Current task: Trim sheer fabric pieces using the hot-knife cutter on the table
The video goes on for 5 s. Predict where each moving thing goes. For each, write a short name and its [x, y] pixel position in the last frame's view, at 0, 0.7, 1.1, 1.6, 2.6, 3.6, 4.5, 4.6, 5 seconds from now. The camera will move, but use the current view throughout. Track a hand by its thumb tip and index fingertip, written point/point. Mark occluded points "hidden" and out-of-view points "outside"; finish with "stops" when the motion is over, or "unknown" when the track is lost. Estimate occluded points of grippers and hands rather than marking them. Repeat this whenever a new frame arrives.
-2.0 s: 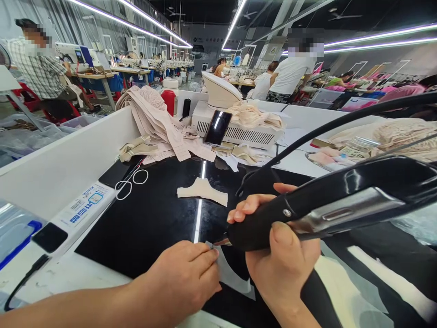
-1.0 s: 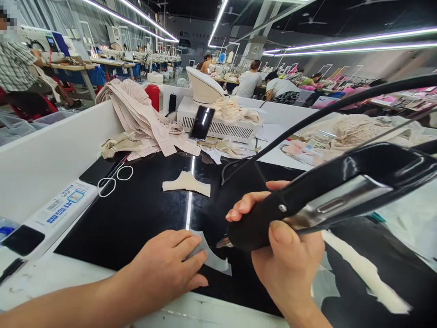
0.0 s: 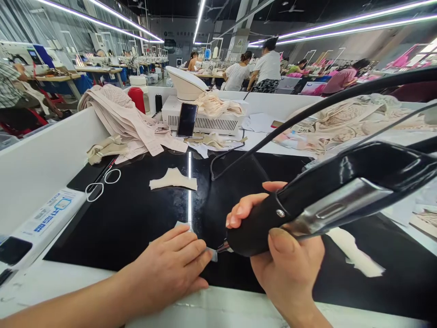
black hot-knife cutter: [329, 198] [330, 197] [336, 212] [331, 186] [203, 185] [203, 182] stops
sheer gray fabric piece: [208, 251] [212, 252] [212, 253] [200, 247] [175, 244] [175, 245] [171, 247] stops
left hand: [211, 284]/[213, 255] [213, 284]/[215, 251] [212, 282]/[214, 251] [193, 268]/[202, 243] [156, 244]/[157, 244] [155, 245]/[158, 238] [150, 251]/[157, 253] [151, 257]/[160, 252] [150, 257]/[159, 246]
right hand: [272, 224]/[267, 188] [267, 220]/[266, 190] [281, 235]/[273, 197] [258, 222]/[269, 185] [163, 202]/[186, 174] [162, 201]/[184, 176] [164, 200]/[185, 172] stops

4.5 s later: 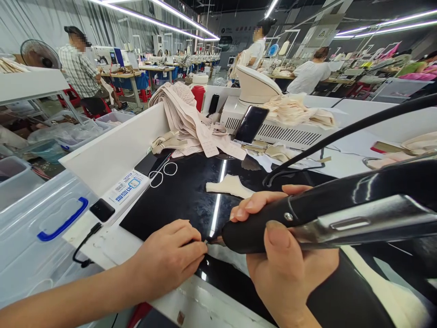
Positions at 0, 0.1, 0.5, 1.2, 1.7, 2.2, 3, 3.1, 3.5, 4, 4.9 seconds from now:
black hot-knife cutter: [338, 210] [337, 210] [336, 208] [335, 208] [324, 210] [327, 212] [426, 236] [421, 237] [410, 236] [380, 228] [351, 230]
sheer gray fabric piece: [224, 254] [224, 254] [223, 254] [222, 254] [219, 252] [221, 254] [232, 268] [231, 267] [231, 263] [226, 260] [222, 249]
left hand: [203, 250]/[207, 254] [203, 256]/[209, 254] [203, 255]/[209, 248] [202, 257]/[210, 250] [192, 243]/[200, 243] [196, 248]/[207, 239] [208, 280]/[227, 258] [205, 282]/[230, 251] [208, 285]/[231, 247] [206, 286]/[231, 246] [209, 273]/[230, 234]
right hand: [265, 212]/[287, 188] [266, 212]/[288, 189] [268, 209]/[287, 188] [261, 206]/[285, 189] [264, 213]/[283, 190] [255, 212]/[275, 192] [315, 226]/[336, 205] [312, 229]/[332, 206] [307, 228]/[331, 206] [289, 218]/[313, 202] [283, 225]/[296, 202]

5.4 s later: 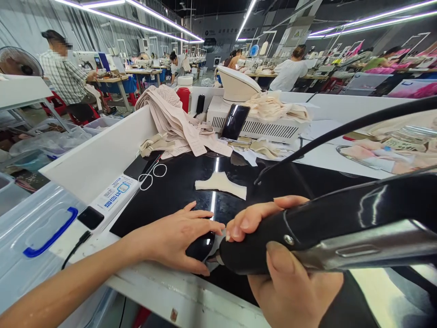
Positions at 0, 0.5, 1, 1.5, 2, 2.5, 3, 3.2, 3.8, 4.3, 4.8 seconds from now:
black hot-knife cutter: [338, 230] [422, 216] [398, 207] [391, 207] [395, 209] [406, 227] [418, 245] [435, 244] outside [425, 240] [425, 239]
sheer gray fabric piece: [216, 251] [223, 239] [228, 235] [228, 242] [229, 244] [229, 244] [230, 244] [235, 237] [237, 257] [229, 259] [233, 258]
left hand: [205, 274]/[227, 239] [189, 210]/[203, 222] [223, 252]/[231, 236] [233, 281]/[243, 239] [231, 281]/[242, 241] [232, 281]/[242, 239] [233, 283]/[249, 238] [224, 251]/[235, 237] [235, 263]/[243, 261] [230, 271]/[242, 263] [225, 269]/[241, 263]
right hand: [267, 236]/[279, 209] [332, 213]/[355, 194] [319, 208]/[339, 190] [304, 205]/[333, 190] [308, 206]/[338, 193] [319, 225]/[335, 205] [322, 243]/[336, 215] [339, 237]/[356, 214] [358, 227]/[379, 207] [330, 240]/[343, 209] [325, 233]/[346, 210]

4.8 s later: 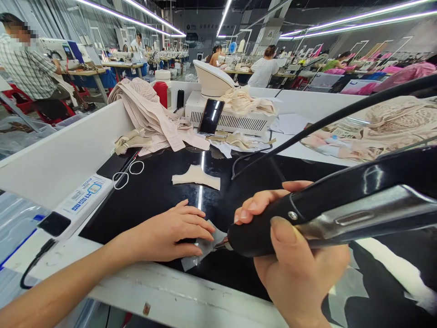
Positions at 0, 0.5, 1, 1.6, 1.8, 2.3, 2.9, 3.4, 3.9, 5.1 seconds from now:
sheer gray fabric piece: [208, 244] [208, 244] [206, 244] [218, 241] [220, 239] [220, 240] [219, 243] [209, 243] [204, 235] [197, 175]
left hand: [201, 255]/[215, 247] [194, 269]/[215, 250] [195, 270]/[216, 250] [194, 273]/[217, 250] [194, 273]/[217, 250] [193, 272]/[217, 250] [195, 264]/[211, 245] [200, 226]/[202, 227] [199, 212]/[195, 212] [194, 177]/[191, 171]
right hand: [268, 209]/[286, 188] [276, 222]/[287, 194] [255, 231]/[276, 202] [310, 202]/[339, 184] [305, 204]/[333, 187] [305, 198]/[334, 184] [315, 194]/[352, 180] [304, 190]/[348, 170] [214, 215]/[209, 214] [203, 177]/[207, 175]

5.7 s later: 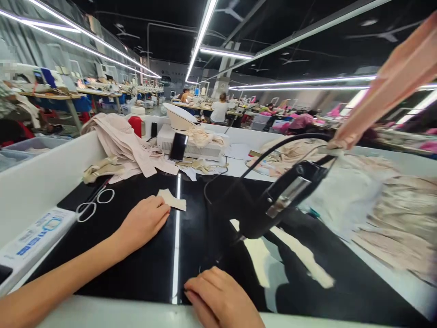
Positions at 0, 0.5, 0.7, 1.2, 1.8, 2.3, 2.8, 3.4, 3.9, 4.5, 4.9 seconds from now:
sheer gray fabric piece: [274, 272] [274, 272] [277, 278] [289, 284] [224, 287] [192, 272] [181, 267] [176, 262] [187, 282] [179, 251] [183, 252]
left hand: [167, 212]/[167, 216] [214, 288]/[219, 292] [229, 299]/[237, 294] [236, 296]/[242, 290] [230, 286]/[223, 274] [198, 253]/[187, 252] [183, 243]/[171, 250] [172, 242]/[165, 247] [183, 245]/[176, 251] [176, 244]/[174, 251] [166, 251]/[175, 252]
right hand: [192, 285]/[185, 292] [285, 290]/[284, 283] [280, 275]/[282, 278] [290, 280]/[288, 293] [223, 280]/[222, 281] [209, 277]/[204, 278] [198, 274]/[197, 280] [197, 271]/[197, 282] [202, 270]/[197, 276] [192, 253]/[185, 257] [202, 264]/[193, 262]

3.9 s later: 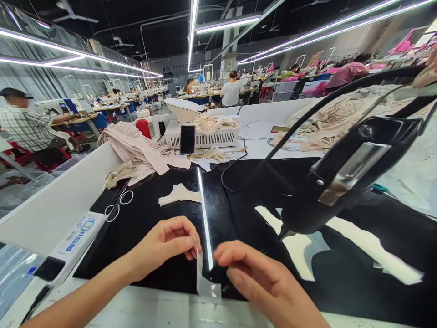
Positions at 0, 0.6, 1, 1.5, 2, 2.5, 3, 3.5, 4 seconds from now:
sheer gray fabric piece: [203, 276] [198, 246] [204, 247] stops
sheer whitish fabric strip: [369, 246] [369, 246] [369, 246] [369, 246] [340, 230] [322, 220] [348, 225] [382, 232] outside
left hand: [199, 238]/[194, 246] [196, 238]/[196, 245] [188, 246]/[198, 246] [187, 254]/[194, 243] [186, 252]/[193, 243] [186, 252]/[193, 244] [187, 250]/[193, 243] stops
right hand: [223, 264]/[220, 270] [215, 247]/[208, 252] [228, 258]/[219, 256] [347, 243]/[341, 239] [319, 230]/[323, 221] [322, 230]/[326, 222] unknown

